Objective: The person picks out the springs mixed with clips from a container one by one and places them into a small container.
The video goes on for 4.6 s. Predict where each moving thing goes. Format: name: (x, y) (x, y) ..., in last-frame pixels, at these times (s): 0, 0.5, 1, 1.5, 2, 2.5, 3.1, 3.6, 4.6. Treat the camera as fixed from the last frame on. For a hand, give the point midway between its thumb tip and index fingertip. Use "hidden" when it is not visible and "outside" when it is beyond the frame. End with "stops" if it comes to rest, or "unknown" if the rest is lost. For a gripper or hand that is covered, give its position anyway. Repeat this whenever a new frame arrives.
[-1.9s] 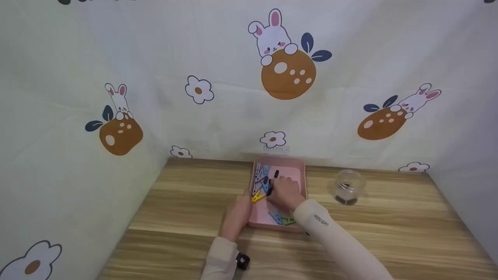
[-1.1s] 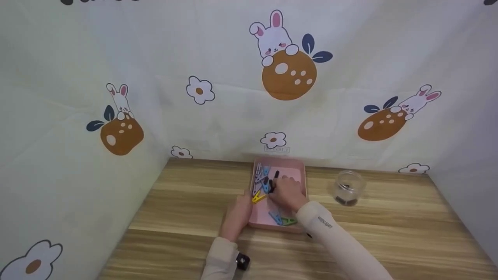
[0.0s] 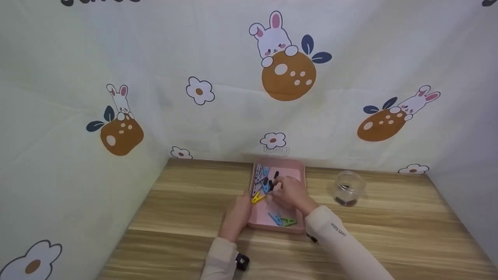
small black spring: (272, 186) (274, 184) (275, 183) (278, 182) (281, 182) (286, 180) (292, 181) (299, 180) (312, 179)
right hand: (269, 192) (270, 189) (271, 188) (275, 187) (278, 186) (283, 186) (289, 185) (297, 184) (310, 182)

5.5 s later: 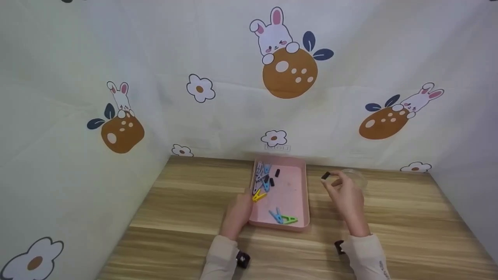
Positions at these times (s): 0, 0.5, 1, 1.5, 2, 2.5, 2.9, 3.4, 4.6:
small black spring: (326, 176) (333, 175) (338, 176) (345, 177) (351, 178) (353, 179) (354, 179) (357, 179) hidden
right hand: (323, 178) (330, 178) (335, 178) (343, 179) (350, 181) (350, 182) (351, 182) (354, 182) (356, 181)

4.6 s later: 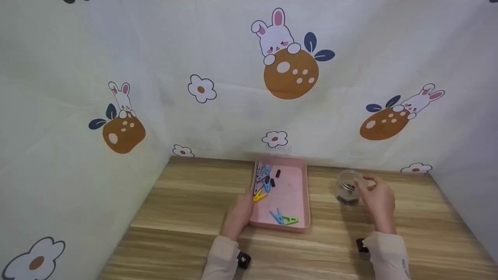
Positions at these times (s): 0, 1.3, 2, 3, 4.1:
right hand: (357, 181) (336, 169) (326, 168) (313, 167) (297, 165)

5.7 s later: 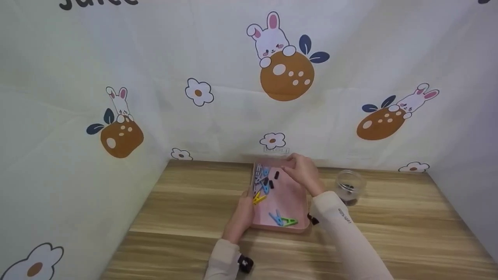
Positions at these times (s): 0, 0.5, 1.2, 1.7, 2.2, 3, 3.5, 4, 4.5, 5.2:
right hand: (282, 166) (281, 168) (280, 168) (278, 167) (276, 171) (278, 172) (276, 174) (276, 176) stops

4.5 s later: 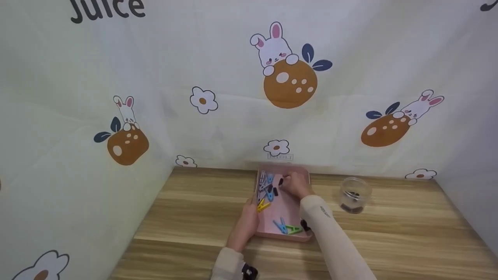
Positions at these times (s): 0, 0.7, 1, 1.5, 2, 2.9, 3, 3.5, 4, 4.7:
small black spring: (281, 182) (281, 181) (281, 181) (282, 180) (283, 180) (282, 178) (282, 177) (285, 177) (287, 178) (296, 183)
right hand: (280, 183) (278, 186) (278, 185) (279, 185) (279, 184) (277, 181) (277, 180) (281, 179) (284, 181) (294, 186)

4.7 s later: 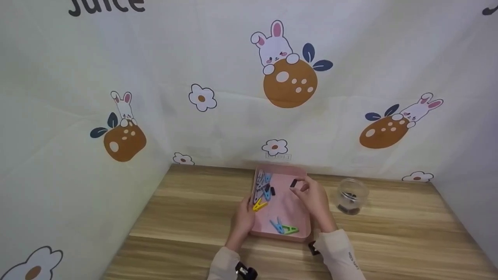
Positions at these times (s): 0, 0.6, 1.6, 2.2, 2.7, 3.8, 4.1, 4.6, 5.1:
small black spring: (293, 183) (297, 184) (304, 184) (307, 184) (311, 183) (316, 181) (318, 181) (321, 180) (324, 180)
right hand: (291, 186) (294, 188) (302, 188) (303, 186) (308, 185) (313, 184) (315, 184) (318, 183) (321, 183)

